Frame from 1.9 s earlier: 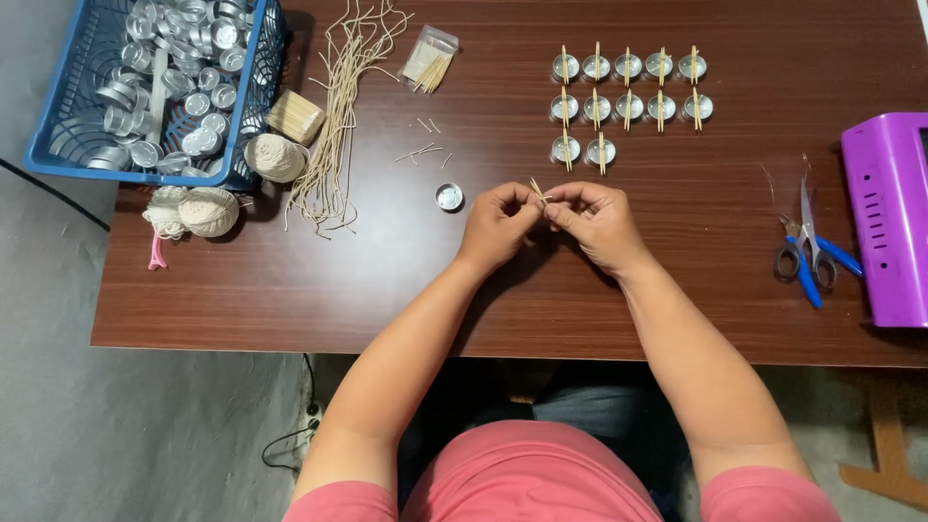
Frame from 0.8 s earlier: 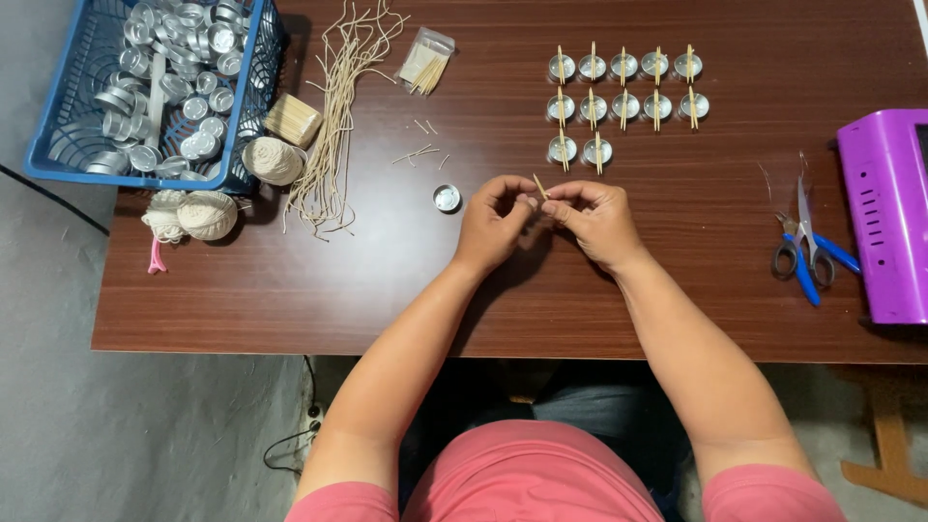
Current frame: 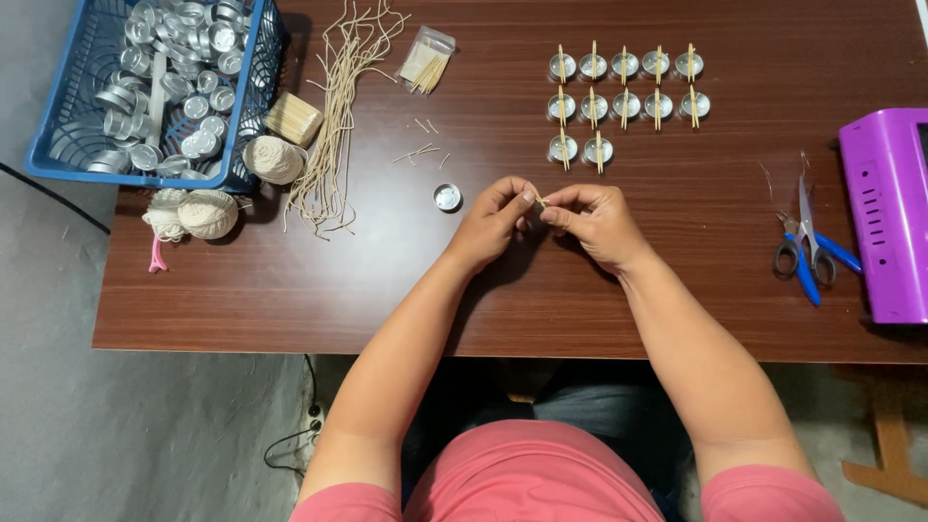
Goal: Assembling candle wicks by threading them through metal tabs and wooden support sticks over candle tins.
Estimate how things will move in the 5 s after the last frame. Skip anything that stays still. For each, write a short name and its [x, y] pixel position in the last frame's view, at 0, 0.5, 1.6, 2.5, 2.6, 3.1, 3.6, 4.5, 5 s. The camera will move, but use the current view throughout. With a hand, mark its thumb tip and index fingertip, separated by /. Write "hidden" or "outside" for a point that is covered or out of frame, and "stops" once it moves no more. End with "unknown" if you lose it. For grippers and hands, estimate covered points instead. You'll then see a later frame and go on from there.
left hand: [532, 192]/[538, 197] [534, 209]/[540, 196] [540, 216]/[542, 202] [545, 213]/[542, 200] [545, 215]/[545, 196] [546, 220]/[543, 206] [545, 215]/[539, 196] [541, 210]/[537, 194] [543, 219]/[534, 187]

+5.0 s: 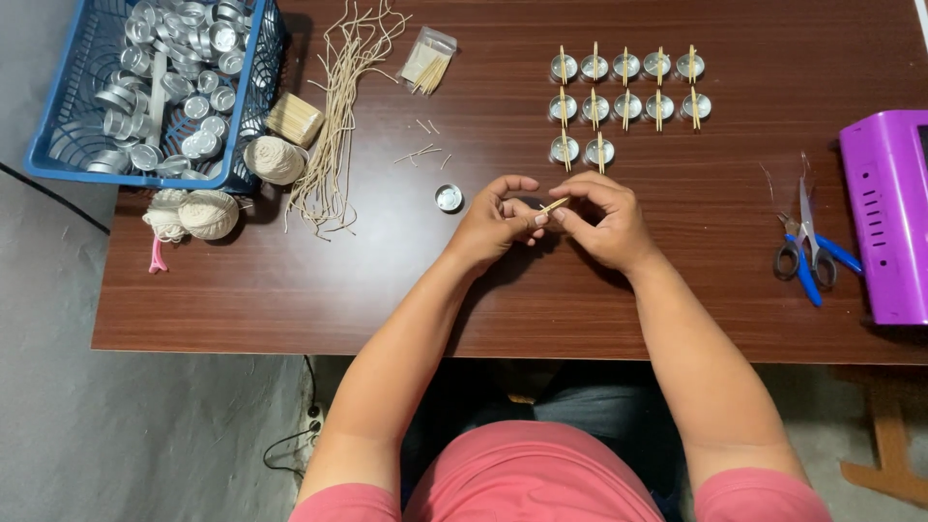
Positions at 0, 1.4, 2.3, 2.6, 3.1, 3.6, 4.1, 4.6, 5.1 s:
pair of wooden toothpicks with wick: [552, 206] [546, 226] [548, 206] [546, 208] [547, 212] [545, 199] [543, 200] [542, 201] [541, 193]
left hand: [545, 218]/[536, 187] [545, 234]/[538, 206] [540, 219]/[538, 214] [539, 215]/[538, 210] [541, 218]/[542, 213] [530, 202]/[534, 207] [530, 203]/[536, 208] [529, 201]/[533, 211] [528, 197]/[526, 184]
right hand: [553, 212]/[551, 193] [555, 230]/[548, 229] [554, 202]/[555, 188] [555, 206]/[558, 193] [552, 211]/[554, 200] [557, 194]/[556, 186] [557, 195]/[557, 189] [555, 195]/[555, 190] [558, 188]/[559, 184]

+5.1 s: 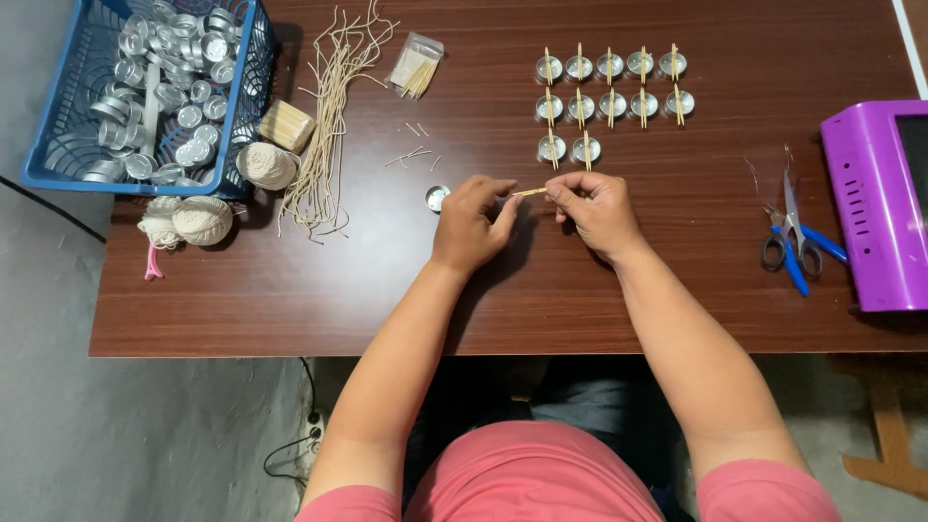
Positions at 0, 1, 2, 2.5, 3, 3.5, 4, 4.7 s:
pair of wooden toothpicks with wick: [531, 191] [532, 196] [429, 192] [440, 196] [444, 194] [536, 207] [595, 201] [622, 158]
small aluminium candle tin: [438, 199] [438, 199] [438, 199] [438, 199] [439, 193] [529, 210] [590, 201] [633, 152]
left hand: [517, 196]/[515, 183] [515, 201]/[519, 201] [414, 198]/[412, 195] [428, 203]/[418, 194] [449, 207]/[433, 166] [539, 221]/[516, 167] [614, 232]/[573, 171] [530, 232]/[511, 201]
right hand: [547, 186]/[548, 183] [544, 189]/[544, 185] [536, 189]/[536, 180] [534, 194]/[534, 184] [530, 199]/[531, 186] [545, 208]/[538, 208] [603, 196]/[596, 200] [646, 150]/[646, 151]

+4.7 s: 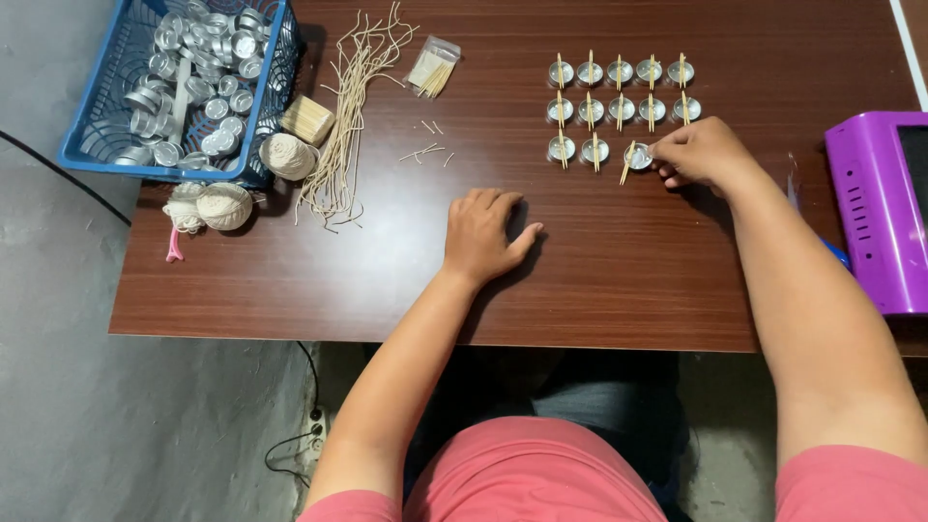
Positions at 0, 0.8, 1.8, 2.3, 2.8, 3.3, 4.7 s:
left hand: [537, 230]/[519, 200] [532, 229]/[518, 202] [532, 231]/[519, 203] [532, 232]/[519, 204] [530, 229]/[517, 203] [479, 191]/[476, 174] [438, 150]/[433, 136]
right hand: [651, 156]/[652, 157] [625, 179]/[651, 145] [619, 167]/[644, 146] [618, 163]/[644, 145] [632, 179]/[684, 139] [516, 231]/[537, 235] [516, 230]/[532, 232]

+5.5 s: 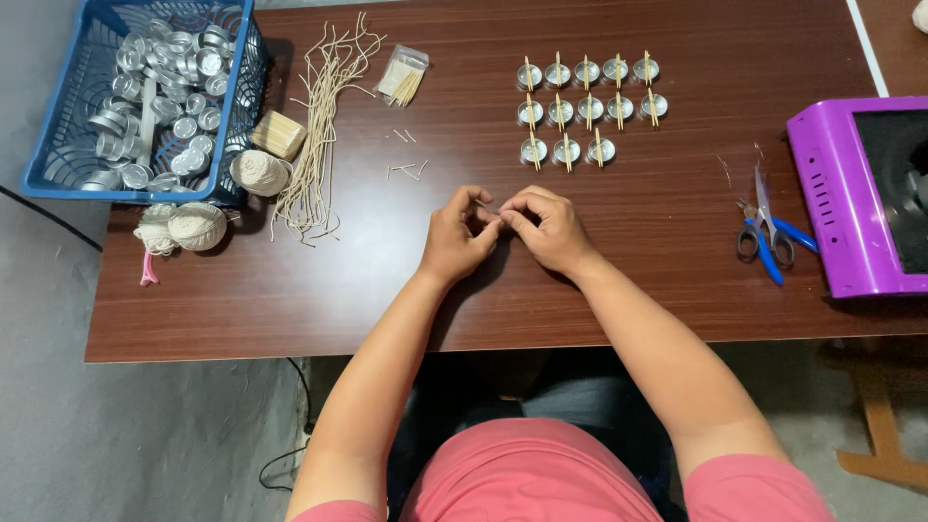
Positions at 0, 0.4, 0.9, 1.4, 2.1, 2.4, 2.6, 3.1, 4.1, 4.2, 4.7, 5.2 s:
short piece of wick: [494, 212] [502, 218] [506, 213] [502, 211] [507, 209] [505, 206] [503, 206] [502, 206] [500, 207] [500, 207] [508, 200] [513, 198]
pair of wooden toothpicks: hidden hidden hidden hidden hidden hidden hidden hidden [378, 100] [379, 99] [394, 124] [507, 187]
left hand: [497, 225]/[491, 202] [497, 223]/[487, 212] [502, 218]/[504, 214] [499, 215]/[502, 215] [383, 117]/[378, 115] [390, 104]/[385, 104] [392, 101]/[391, 93] [395, 96]/[394, 98] [364, 108]/[362, 117] [366, 109]/[364, 115] [385, 137]/[381, 138] [490, 200]/[490, 200]
right hand: [504, 211]/[501, 210] [508, 206]/[508, 213] [507, 202]/[508, 210] [505, 206]/[504, 209] [510, 200]/[511, 206] [510, 199]/[513, 209] [508, 200]/[510, 209] [506, 201]/[507, 210] [506, 201]/[507, 210] [506, 202]/[507, 209] [513, 192]/[512, 196] [516, 187]/[515, 170]

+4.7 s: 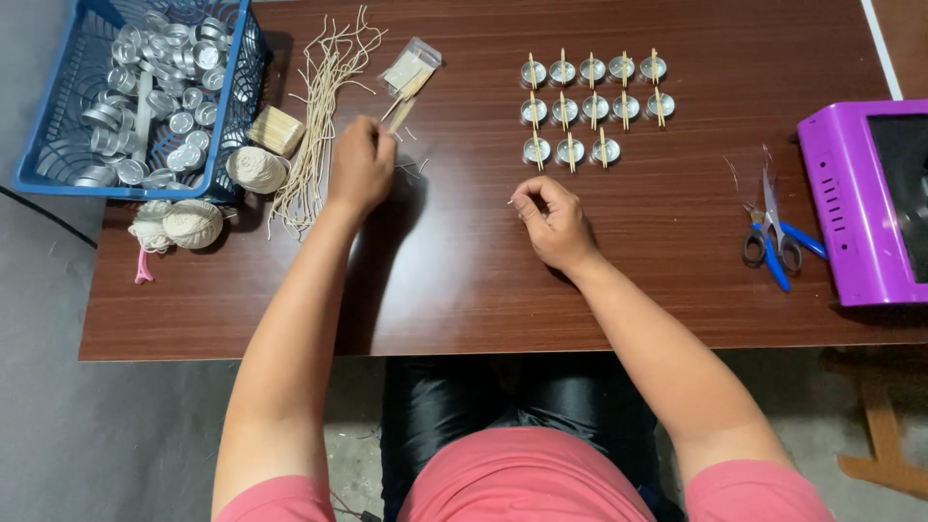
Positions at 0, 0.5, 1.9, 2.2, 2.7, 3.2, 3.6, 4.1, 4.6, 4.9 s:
pair of wooden toothpicks: [396, 122] [510, 188] [508, 202] [511, 209] [518, 216] [510, 214] [509, 208] stops
left hand: [386, 135]/[383, 136] [493, 202]/[493, 202] [503, 217]/[511, 213] [508, 221]/[516, 219] [515, 229]/[522, 228] [514, 221]/[520, 221] [511, 219]/[520, 219] stops
right hand: [516, 194]/[516, 198] [520, 188]/[519, 171] [526, 195]/[531, 184] [525, 192]/[531, 184] [531, 189]/[522, 190] [517, 197]/[511, 201] [514, 204]/[510, 207] stops

